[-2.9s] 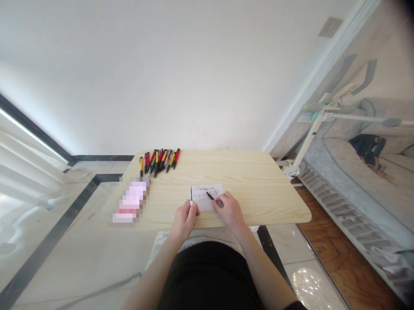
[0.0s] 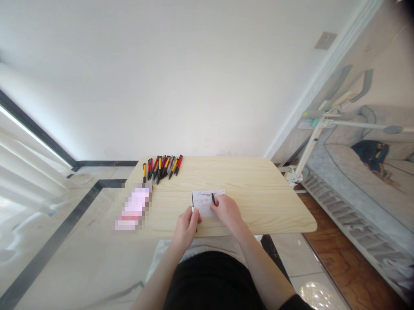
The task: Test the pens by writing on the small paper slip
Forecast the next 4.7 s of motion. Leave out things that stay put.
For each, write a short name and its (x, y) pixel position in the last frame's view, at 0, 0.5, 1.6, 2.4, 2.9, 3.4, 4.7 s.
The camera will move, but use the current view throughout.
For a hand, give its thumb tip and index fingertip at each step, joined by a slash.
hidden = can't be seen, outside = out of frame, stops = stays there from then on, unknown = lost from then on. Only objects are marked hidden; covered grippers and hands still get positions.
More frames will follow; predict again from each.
white pen barrel with exposed refill: (193, 209) (194, 209) (194, 209) (190, 212) (188, 209) (187, 208) (200, 215)
left hand: (197, 211)/(200, 221) (198, 211)/(201, 222) (198, 211)/(201, 222) (193, 209)/(198, 223) (190, 207)/(195, 215) (190, 206)/(194, 207) (205, 217)/(205, 224)
right hand: (214, 203)/(217, 206) (213, 204)/(217, 208) (221, 200)/(224, 203) (224, 198)/(228, 205) (230, 200)/(230, 207) (231, 201)/(228, 199) (225, 201)/(224, 200)

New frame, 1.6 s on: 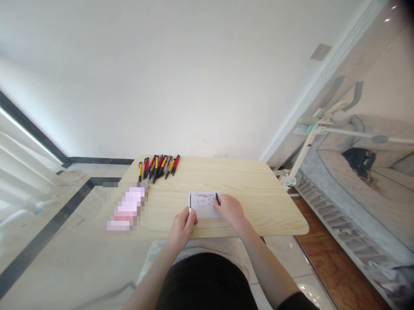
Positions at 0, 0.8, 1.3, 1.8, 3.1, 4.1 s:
white pen barrel with exposed refill: (190, 210) (186, 213) (184, 210) (183, 209) (196, 216) (202, 219)
left hand: (194, 212)/(197, 224) (189, 211)/(194, 224) (187, 208)/(191, 216) (186, 207)/(190, 209) (201, 219)/(200, 225) (206, 223)/(209, 216)
right hand: (217, 202)/(220, 205) (220, 200)/(224, 207) (226, 202)/(226, 209) (227, 203)/(224, 201) (221, 203)/(221, 202) (223, 206)/(222, 206)

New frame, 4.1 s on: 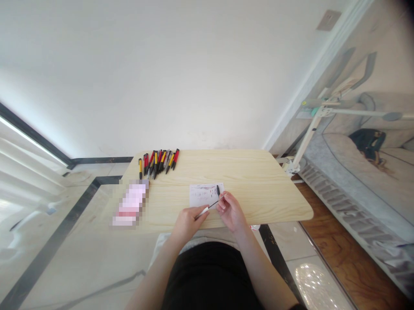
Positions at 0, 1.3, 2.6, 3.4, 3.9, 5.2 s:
white pen barrel with exposed refill: (204, 211) (204, 210) (204, 210) (201, 213) (199, 217) (192, 217)
left hand: (208, 214)/(211, 207) (208, 213)/(210, 209) (206, 213)/(208, 213) (210, 209)/(213, 211) (209, 205)/(208, 212) (196, 201)/(200, 204)
right hand: (225, 196)/(224, 196) (224, 200)/(224, 198) (215, 203)/(214, 203) (213, 203)/(214, 204) (211, 206)/(211, 207) (224, 193)/(216, 189)

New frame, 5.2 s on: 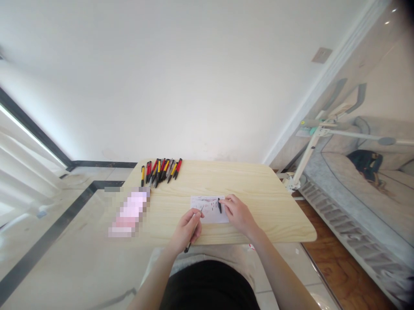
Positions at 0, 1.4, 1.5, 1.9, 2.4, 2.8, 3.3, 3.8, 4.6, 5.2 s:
black pen grip section: (220, 206) (222, 206) (222, 205) (229, 198) (228, 208) stops

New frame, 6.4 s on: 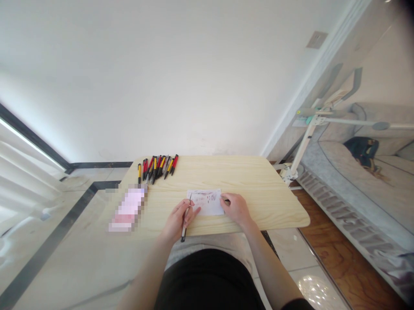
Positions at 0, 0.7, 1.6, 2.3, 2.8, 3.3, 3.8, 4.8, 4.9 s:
white pen barrel with exposed refill: (186, 218) (185, 219) (184, 220) (184, 220) (184, 220) (183, 220) (186, 218) (187, 203) (187, 202)
black pen grip section: (226, 201) (228, 201) (228, 201) (228, 201) (228, 200) (229, 200) (234, 191) stops
right hand: (222, 200)/(220, 198) (224, 200)/(221, 201) (224, 200)/(222, 202) (224, 200)/(222, 203) (224, 200)/(223, 203) (225, 199)/(222, 199) (233, 193)/(230, 189) stops

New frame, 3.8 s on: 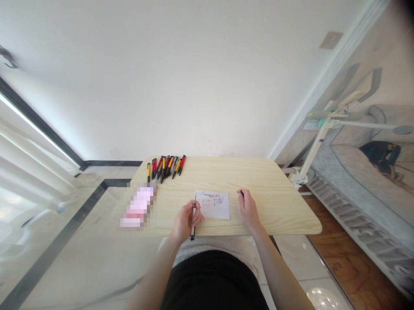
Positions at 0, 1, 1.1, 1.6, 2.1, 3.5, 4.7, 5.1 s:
white pen barrel with exposed refill: (193, 217) (195, 203) (195, 201) (198, 206) (201, 211) (207, 216) stops
black pen grip section: (242, 193) (239, 193) (239, 193) (240, 196) (242, 193) (223, 191) (219, 193) (215, 199)
left hand: (194, 204)/(198, 208) (199, 203)/(201, 200) (201, 205)/(202, 201) (203, 210)/(205, 204) (205, 210)/(204, 208) (211, 217)/(211, 216) stops
right hand: (241, 195)/(237, 191) (239, 196)/(235, 191) (238, 196)/(235, 191) (238, 196)/(235, 191) (238, 194)/(237, 192) (227, 187)/(223, 186) (222, 187)/(218, 187) (216, 194)/(213, 194)

